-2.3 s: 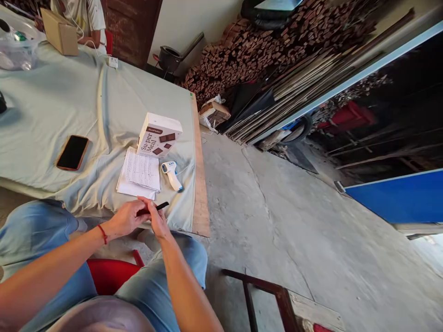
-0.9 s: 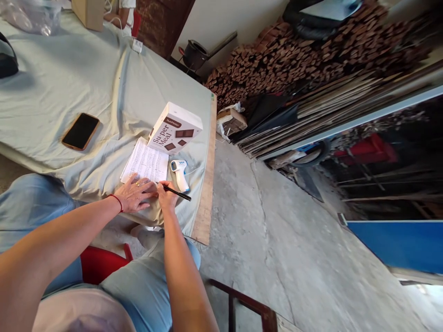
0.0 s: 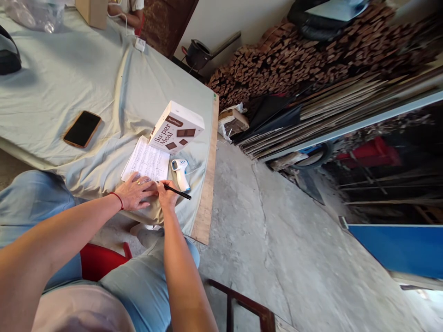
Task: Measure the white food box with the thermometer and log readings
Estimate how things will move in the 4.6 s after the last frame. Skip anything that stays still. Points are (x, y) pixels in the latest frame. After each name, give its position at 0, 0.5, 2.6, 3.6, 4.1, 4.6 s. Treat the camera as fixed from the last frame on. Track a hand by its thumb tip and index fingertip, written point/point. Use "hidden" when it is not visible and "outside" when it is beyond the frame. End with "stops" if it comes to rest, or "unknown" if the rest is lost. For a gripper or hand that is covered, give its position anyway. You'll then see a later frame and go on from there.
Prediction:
white Super Meal food box: (176, 129) (176, 129) (177, 125) (153, 127) (152, 127) (155, 130)
black pen: (176, 192) (175, 192) (141, 164) stops
white and blue infrared thermometer: (180, 172) (180, 172) (189, 161) (155, 154) (154, 154) (177, 169)
left hand: (149, 204)/(155, 194) (148, 204)/(155, 195) (157, 137)/(154, 126) (137, 147)/(133, 137) (139, 150)/(132, 137) (138, 152)/(132, 138)
right hand: (160, 182)/(159, 184) (161, 183)/(160, 185) (187, 167)/(178, 172) (155, 159)/(151, 166) (152, 162)/(148, 161) (172, 176)/(180, 173)

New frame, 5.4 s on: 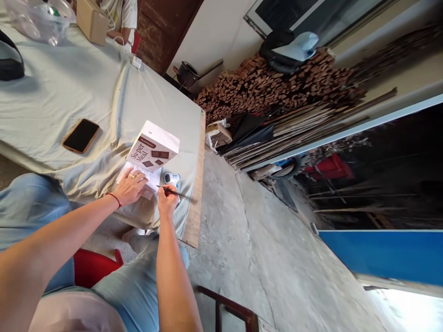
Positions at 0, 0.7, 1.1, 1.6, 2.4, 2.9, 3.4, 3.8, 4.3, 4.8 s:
black pen: (173, 193) (165, 196) (165, 196) (166, 198) (167, 198) (168, 199) (150, 179) (143, 176) stops
white and blue infrared thermometer: (172, 181) (172, 181) (172, 181) (172, 181) (172, 181) (172, 181) (172, 181) (170, 182) (164, 174) (154, 166)
left hand: (142, 188)/(144, 181) (143, 198)/(144, 194) (143, 198)/(144, 193) (144, 198)/(144, 194) (143, 198)/(144, 195) (144, 198)/(144, 195) (127, 159)/(123, 142) (132, 163)/(133, 144) (134, 154)/(132, 148) (136, 154)/(132, 147)
right hand: (161, 188)/(160, 189) (154, 190)/(154, 192) (155, 191)/(154, 193) (155, 191)/(155, 193) (157, 191)/(156, 193) (157, 191)/(156, 193) (157, 186)/(155, 184) (165, 189)/(175, 184) (169, 182)/(160, 181) (154, 172)/(155, 169)

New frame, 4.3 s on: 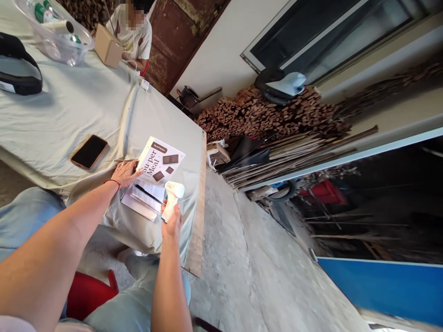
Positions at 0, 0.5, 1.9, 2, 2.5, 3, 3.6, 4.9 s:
white Super Meal food box: (160, 160) (160, 161) (163, 169) stops
black pen: (148, 194) (148, 194) (148, 194) (148, 194) (190, 203) (175, 222) stops
white and blue infrared thermometer: (172, 196) (163, 188) (178, 205) stops
left hand: (141, 172)/(139, 165) (143, 171)/(139, 164) (140, 181)/(140, 165) (140, 182)/(140, 166) (140, 202)/(141, 185) (145, 211)/(147, 213) stops
right hand: (175, 203)/(165, 201) (161, 193)/(161, 188) (170, 209)/(173, 206) (164, 205)/(164, 202) (172, 210)/(170, 212) (159, 210)/(157, 209) stops

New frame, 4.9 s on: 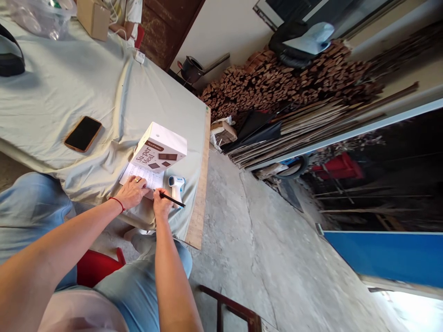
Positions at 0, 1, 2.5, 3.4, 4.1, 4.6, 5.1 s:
black pen: (171, 199) (150, 173) (143, 172) (143, 172) (166, 177) (176, 200) (173, 198)
white and blue infrared thermometer: (176, 186) (176, 186) (156, 173) (177, 185) stops
left hand: (144, 192)/(148, 192) (131, 161)/(133, 154) (143, 160)/(136, 149) (141, 162)/(137, 145) (145, 194)/(149, 185) (145, 200)/(147, 192) (145, 201)/(148, 191)
right hand: (157, 191)/(155, 192) (159, 181)/(157, 179) (154, 179)/(159, 173) (173, 190)/(179, 186) (164, 188)/(163, 189) (157, 190)/(155, 191) (155, 190)/(154, 191)

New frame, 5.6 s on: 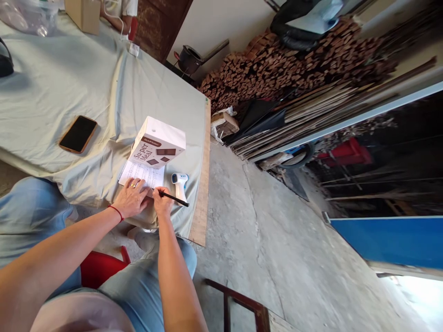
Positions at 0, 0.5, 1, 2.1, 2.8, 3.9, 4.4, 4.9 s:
white Super Meal food box: (157, 144) (157, 144) (157, 144) (157, 144) (157, 144) (150, 141) (152, 130) (153, 120)
black pen: (172, 197) (173, 198) (172, 198) (172, 198) (183, 196) (184, 139) (180, 134) (178, 131)
left hand: (147, 200)/(149, 191) (147, 200)/(148, 191) (147, 200)/(149, 189) (147, 200)/(148, 190) (146, 198)/(146, 192) (127, 169)/(125, 163) (116, 183)/(119, 177) (120, 186)/(122, 176)
right hand: (156, 189)/(155, 191) (157, 189)/(156, 191) (158, 189)/(157, 191) (159, 189)/(157, 191) (172, 187)/(163, 190) (153, 150)/(164, 140) unknown

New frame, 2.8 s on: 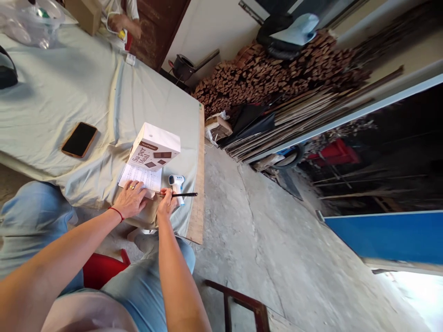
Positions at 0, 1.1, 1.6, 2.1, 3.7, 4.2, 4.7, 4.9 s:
white Super Meal food box: (154, 148) (149, 145) (150, 135) (151, 125) stops
black pen: (180, 195) (175, 146) (174, 143) (172, 140) (161, 172) (152, 173) (175, 180) (167, 170)
white paper notebook: (142, 178) (142, 176) (141, 174) (142, 172) (134, 189) (131, 191) stops
left hand: (146, 200)/(146, 194) (127, 172)/(125, 167) (116, 185)/(119, 180) (121, 188)/(122, 178) unknown
right hand: (170, 189)/(162, 191) (152, 153)/(162, 144) unknown

